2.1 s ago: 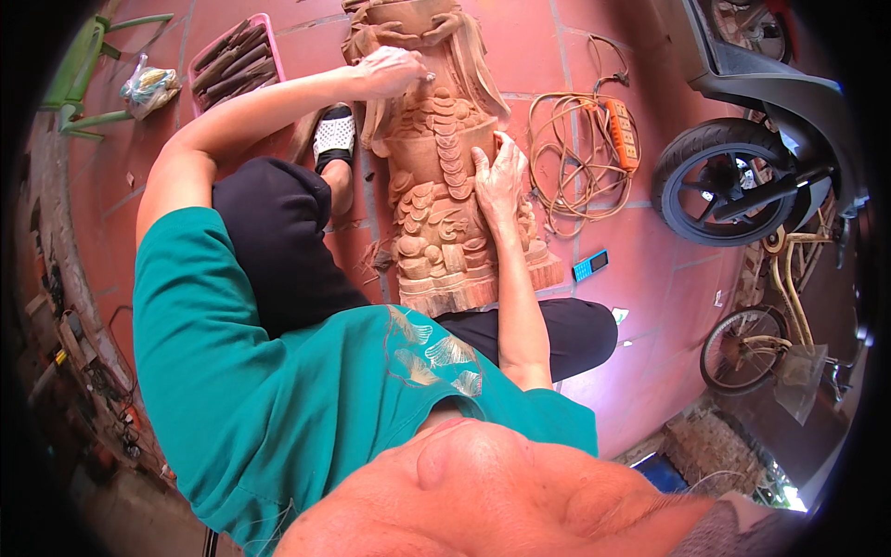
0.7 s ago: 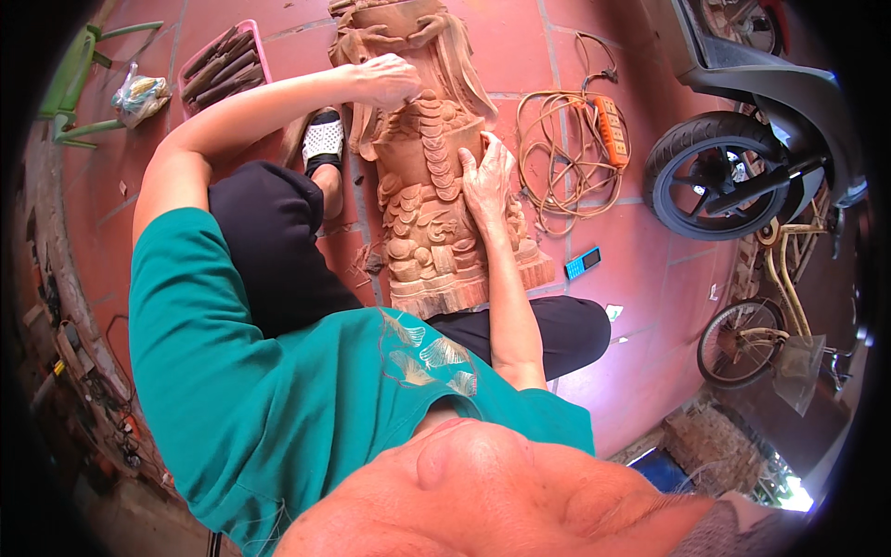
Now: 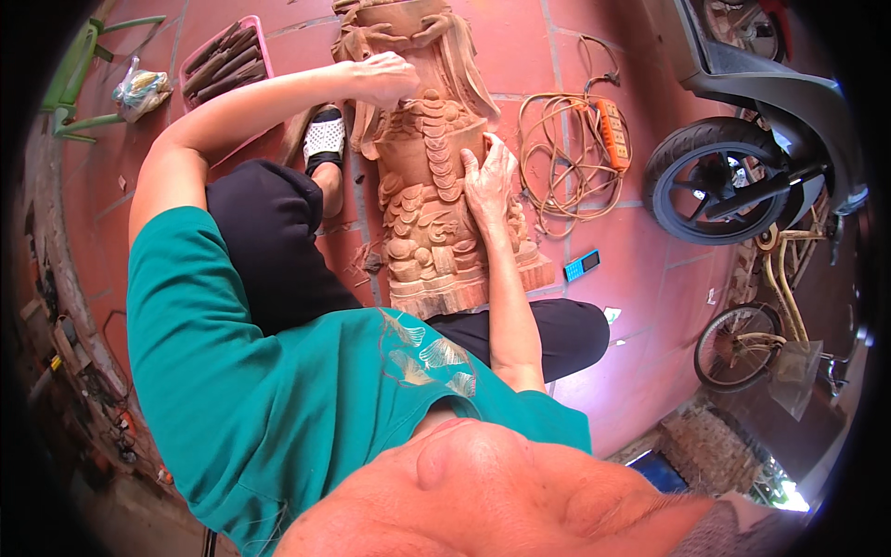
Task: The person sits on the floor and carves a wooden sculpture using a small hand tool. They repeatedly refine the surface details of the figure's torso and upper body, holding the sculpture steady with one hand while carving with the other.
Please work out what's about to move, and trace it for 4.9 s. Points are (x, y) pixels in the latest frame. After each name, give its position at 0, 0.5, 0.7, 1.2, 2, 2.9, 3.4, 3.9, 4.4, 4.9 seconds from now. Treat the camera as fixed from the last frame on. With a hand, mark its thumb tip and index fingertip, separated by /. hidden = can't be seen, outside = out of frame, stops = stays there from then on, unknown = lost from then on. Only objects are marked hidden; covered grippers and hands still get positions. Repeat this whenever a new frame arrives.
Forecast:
small wood-handled carving chisel: (404, 97) (401, 91) (392, 69) (397, 86) (392, 51) (393, 37) (396, 72) (400, 82) (413, 79) (412, 83)
left hand: (390, 92)/(389, 89) (379, 88)/(395, 88) (375, 72)/(385, 69) (379, 87)/(388, 87) (382, 53)/(394, 51) (375, 39)/(376, 43) (382, 64)/(386, 67) (394, 80)/(399, 82) (395, 84)/(404, 83) (391, 87)/(406, 84)

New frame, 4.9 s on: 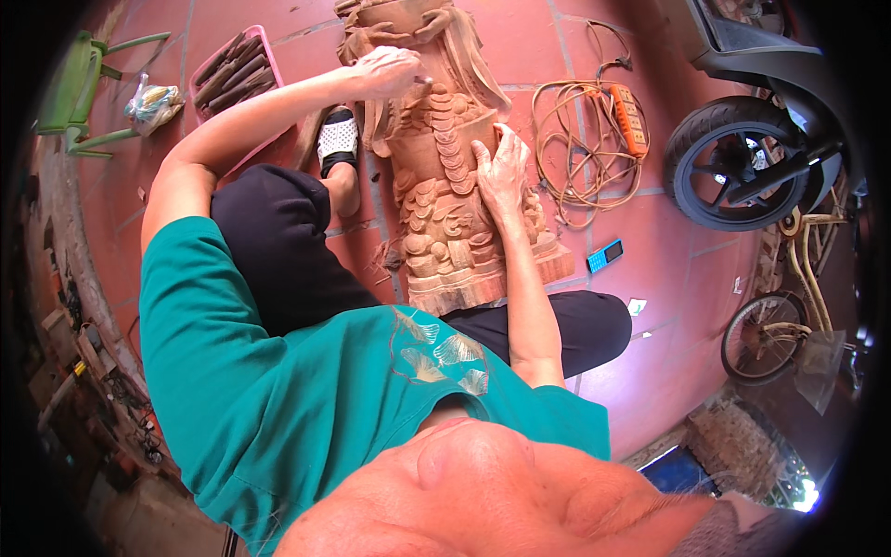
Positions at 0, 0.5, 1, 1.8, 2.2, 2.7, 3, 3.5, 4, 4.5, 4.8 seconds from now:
small wood-handled carving chisel: (420, 79) (420, 76) (425, 71) (410, 100) (433, 78) (435, 83) (416, 85) (425, 67) (439, 61) (431, 47) (441, 19)
left hand: (400, 85)/(415, 82) (402, 83)/(411, 81) (409, 73)/(416, 75) (399, 90)/(405, 91) (422, 90)/(420, 86) (413, 82)/(414, 79) (406, 84)/(404, 83) (446, 91)/(444, 88) (445, 84)/(450, 87) (442, 84)/(446, 83) (450, 70)/(443, 67)

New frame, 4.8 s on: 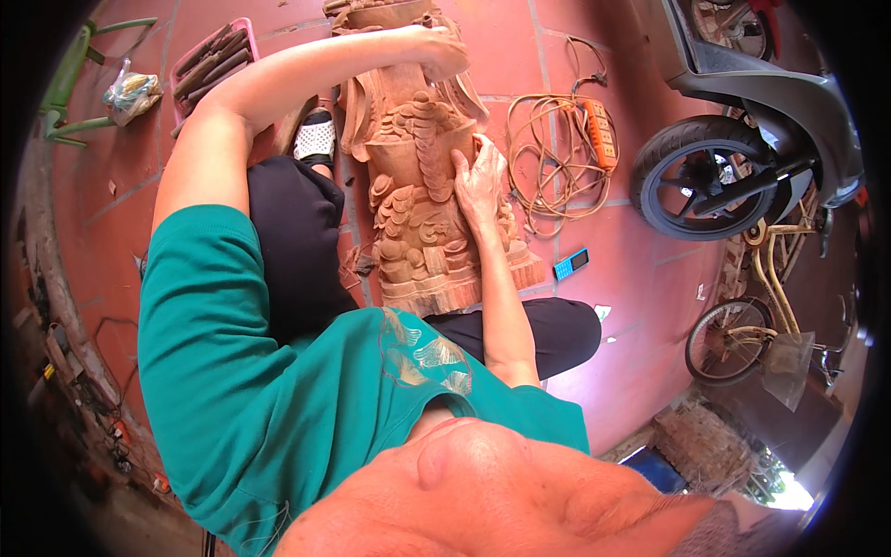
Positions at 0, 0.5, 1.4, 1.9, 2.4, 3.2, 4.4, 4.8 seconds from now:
small wood-handled carving chisel: (430, 26) (426, 28) (408, 100) (403, 95) (392, 94) (347, 32) (340, 33) (333, 69)
left hand: (433, 78)/(427, 74) (427, 69)/(428, 69) (397, 95)/(401, 93) (385, 97)/(393, 95) (374, 90)/(380, 90) (340, 36)/(352, 32) (365, 50)/(363, 48) (369, 83)/(368, 81)
right hand: (455, 154)/(479, 136) (457, 155)/(481, 137) (458, 153)/(481, 135) (455, 153)/(478, 135) (454, 153)/(479, 136) (428, 120)/(456, 103) (433, 109)/(455, 100) unknown

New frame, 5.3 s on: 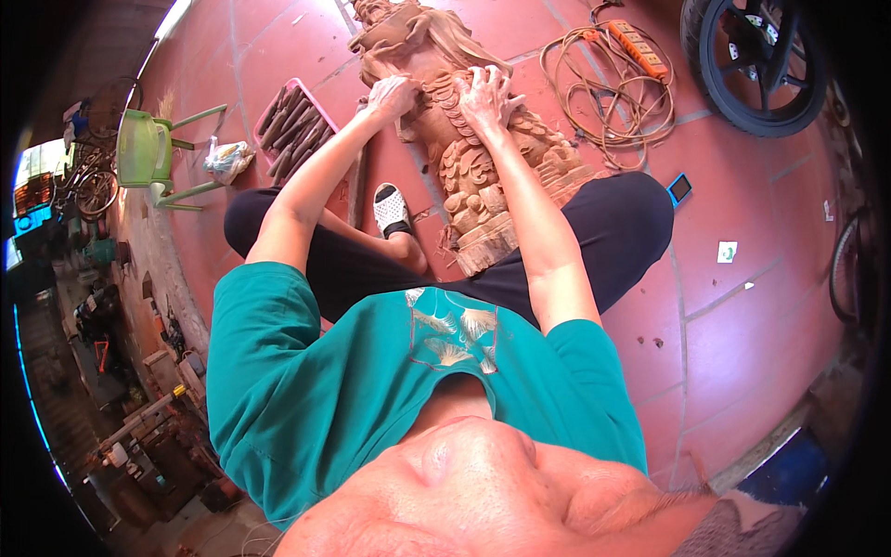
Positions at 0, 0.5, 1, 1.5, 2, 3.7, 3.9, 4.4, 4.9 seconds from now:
small wood-handled carving chisel: (370, 99) (368, 89) (398, 97) (383, 91) (405, 89) (429, 81) (429, 80) (429, 69) (406, 81)
left hand: (408, 93)/(417, 90) (399, 78)/(405, 76) (419, 85)/(421, 83) (422, 77)/(424, 73) (430, 78)/(428, 74) (427, 79)/(430, 77) (425, 79)/(429, 77) (422, 69)/(431, 64) (412, 82)/(411, 84)
right hand: (456, 81)/(474, 68) (456, 83)/(474, 69) (443, 96)/(474, 70) stops

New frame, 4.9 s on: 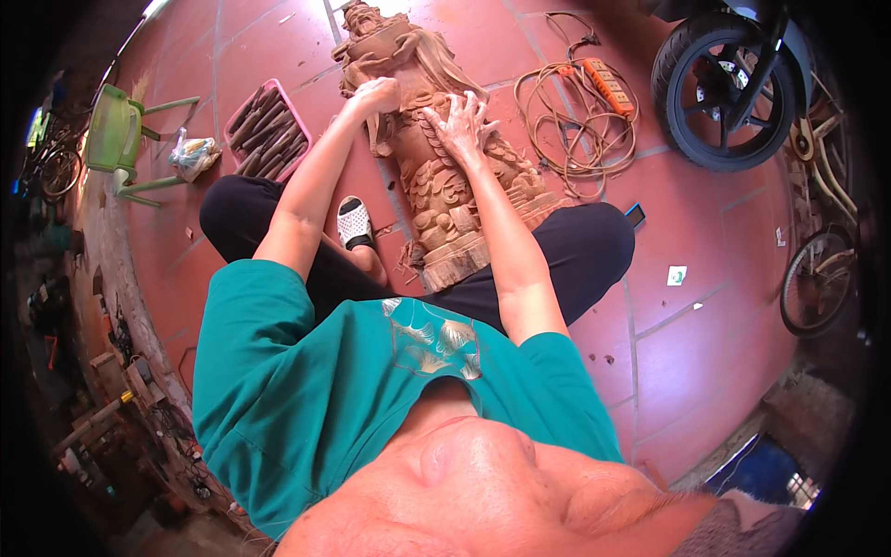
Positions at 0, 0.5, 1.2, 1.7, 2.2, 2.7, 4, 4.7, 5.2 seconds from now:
small wood-handled carving chisel: (388, 96) (364, 107) (370, 108) (391, 100) (367, 106) (369, 112) (370, 115) (367, 118) (369, 110)
left hand: (394, 98)/(392, 99) (399, 101)/(404, 101) (395, 104)/(397, 104) (428, 94)/(436, 92) (410, 99)/(418, 99) (414, 99)/(421, 96) (420, 100)/(423, 97) (419, 99)/(416, 96) (427, 97)/(421, 96)
right hand: (425, 112)/(453, 96) (433, 110)/(457, 94) (446, 106)/(461, 96) stops

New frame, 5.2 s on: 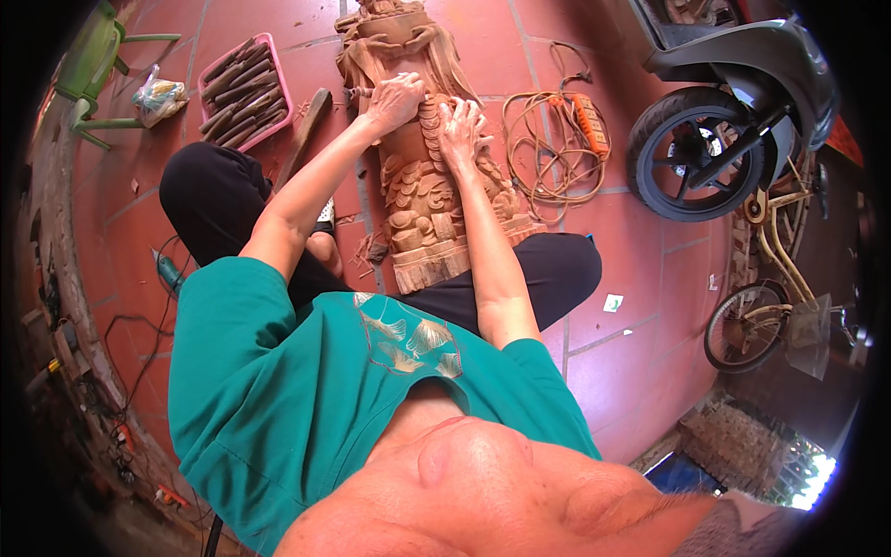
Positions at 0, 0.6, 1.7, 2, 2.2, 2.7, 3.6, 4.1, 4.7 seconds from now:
small wood-handled carving chisel: (361, 92) (385, 86) (377, 97) (364, 99) (374, 99) (379, 96) (353, 115) (355, 100) (359, 102)
right hand: (442, 108)/(455, 102) (444, 108)/(456, 102) (448, 107)/(458, 98) (450, 112)/(460, 100) (448, 113)/(457, 102) (459, 113)/(466, 100) stops

